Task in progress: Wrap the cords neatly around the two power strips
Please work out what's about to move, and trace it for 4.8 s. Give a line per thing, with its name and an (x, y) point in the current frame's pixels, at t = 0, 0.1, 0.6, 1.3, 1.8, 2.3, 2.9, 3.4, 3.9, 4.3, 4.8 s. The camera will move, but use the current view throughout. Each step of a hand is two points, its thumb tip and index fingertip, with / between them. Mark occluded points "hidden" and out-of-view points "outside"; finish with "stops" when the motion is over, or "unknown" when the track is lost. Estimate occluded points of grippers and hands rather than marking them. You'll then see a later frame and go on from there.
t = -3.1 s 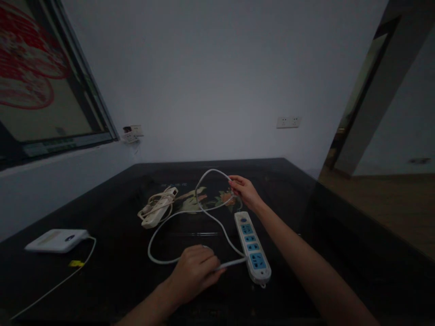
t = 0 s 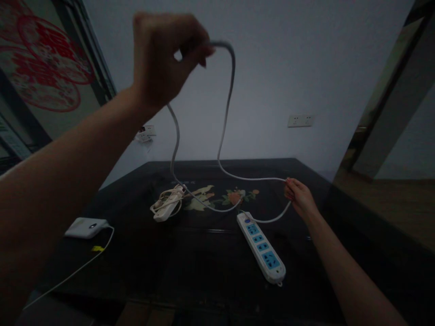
left hand: (205, 65)/(200, 80) (207, 94)/(200, 102) (213, 321)/(224, 314) (227, 259)/(231, 255) (212, 225)/(214, 214) (231, 199)/(231, 192) (225, 319)/outside (218, 232)/(215, 240) (190, 174)/(189, 182) (170, 205)/(163, 223) (163, 254)/(165, 256)
right hand: (286, 179)/(286, 185) (289, 178)/(290, 185) (304, 177)/(302, 186) (303, 177)/(301, 185) (298, 177)/(296, 184) (299, 176)/(296, 183) (299, 176)/(297, 183) (305, 175)/(302, 182) (307, 175)/(302, 182) (306, 174)/(302, 181) (301, 176)/(301, 181)

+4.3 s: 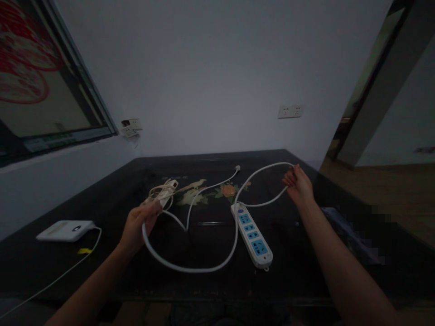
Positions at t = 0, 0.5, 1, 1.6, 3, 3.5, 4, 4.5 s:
white power strip with blue sockets and cord: (251, 234) (251, 234) (250, 234) (251, 233) (253, 228) (236, 221) (225, 238) (191, 216)
left hand: (157, 200)/(150, 219) (154, 250)/(157, 252) (190, 262)/(197, 241) (232, 254)/(240, 241) (260, 228)/(251, 201) (244, 216)/(242, 210) (235, 250)/(229, 221) (179, 211)/(190, 199)
right hand: (295, 163)/(291, 170) (290, 165)/(290, 170) (288, 165)/(288, 171) (284, 165)/(283, 172) (287, 164)/(285, 171) (285, 161)/(282, 169) (299, 173)/(290, 167) (247, 245)/(241, 236)

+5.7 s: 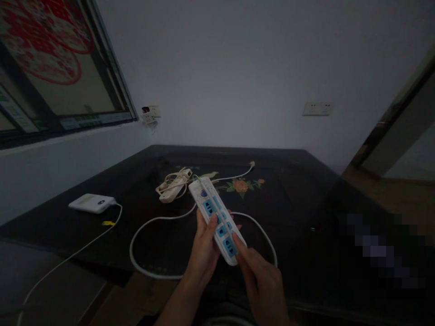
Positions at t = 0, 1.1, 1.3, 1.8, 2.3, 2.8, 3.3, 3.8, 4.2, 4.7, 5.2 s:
white power strip with blue sockets and cord: (217, 220) (214, 231) (218, 232) (227, 239) (231, 240) (228, 239) (237, 243) (252, 258) (249, 255) (234, 251) (230, 251)
left hand: (215, 212)/(208, 201) (227, 240)/(224, 225) (229, 241)/(230, 224) (218, 240)/(227, 206) (239, 251)/(242, 238) (233, 244)/(235, 234) (237, 256)/(235, 246) (245, 283)/(246, 258) (248, 278)/(246, 256) (232, 253)/(241, 241) (225, 259)/(240, 237)
right hand: (240, 258)/(230, 235) (232, 256)/(230, 229) (236, 252)/(233, 233) (251, 251)/(245, 230) (254, 239)/(247, 216) (272, 230)/(271, 218) (284, 227)/(279, 226) (273, 218)/(265, 221) (274, 206)/(270, 210) (277, 201)/(271, 205) (279, 202)/(272, 204)

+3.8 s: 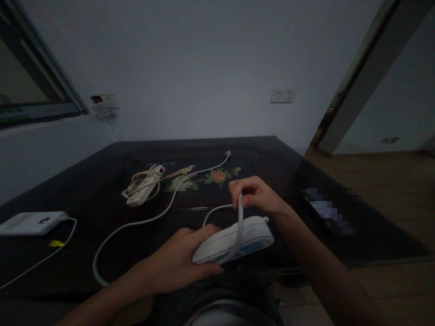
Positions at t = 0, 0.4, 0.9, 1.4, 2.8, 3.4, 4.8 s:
white power strip with blue sockets and cord: (224, 246) (221, 244) (204, 244) (201, 245) (216, 243) (214, 232) (199, 235)
left hand: (220, 271)/(222, 246) (221, 266)/(221, 245) (201, 248)/(216, 231) (194, 255)/(214, 227) (217, 266)/(219, 243) (212, 257)/(216, 233) (196, 252)/(212, 226)
right hand: (239, 204)/(235, 207) (241, 191)/(239, 196) (244, 186)/(240, 191) (246, 187)/(241, 190) (219, 188)/(221, 192) (221, 186)/(226, 188) (235, 176)/(239, 180)

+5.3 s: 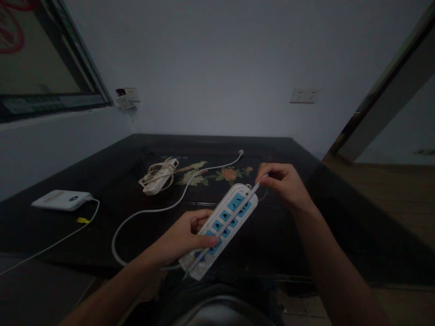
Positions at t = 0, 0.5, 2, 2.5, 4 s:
white power strip with blue sockets and cord: (220, 229) (236, 245) (189, 186) (221, 195) (224, 214)
left hand: (222, 245)/(227, 224) (233, 273)/(239, 237) (194, 195)/(191, 184) (220, 208)/(222, 194) (213, 228)/(213, 204)
right hand: (254, 180)/(257, 182) (222, 194)/(229, 202) (258, 237)/(248, 236) (237, 217)/(239, 218) (230, 199)/(236, 208)

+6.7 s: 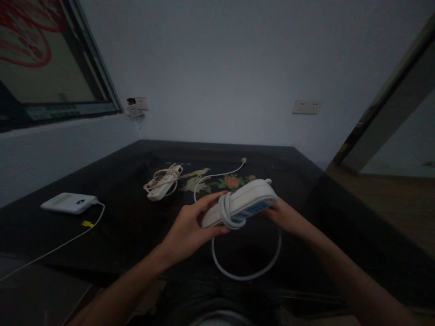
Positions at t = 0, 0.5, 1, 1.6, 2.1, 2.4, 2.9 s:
white power strip with blue sockets and cord: (232, 208) (190, 181) (214, 200) (233, 210) (243, 237) (248, 242) (232, 209)
left hand: (228, 229)/(225, 194) (194, 185)/(194, 179) (217, 204)/(217, 194) (225, 220)/(232, 200) (230, 248)/(240, 204) (239, 265)/(241, 206) (231, 224)/(227, 199)
right hand: (250, 208)/(249, 215) (276, 204)/(273, 208) (250, 217)/(249, 214) (241, 189)/(243, 188) (245, 197)/(247, 200) (240, 209)/(247, 221) (251, 206)/(243, 216)

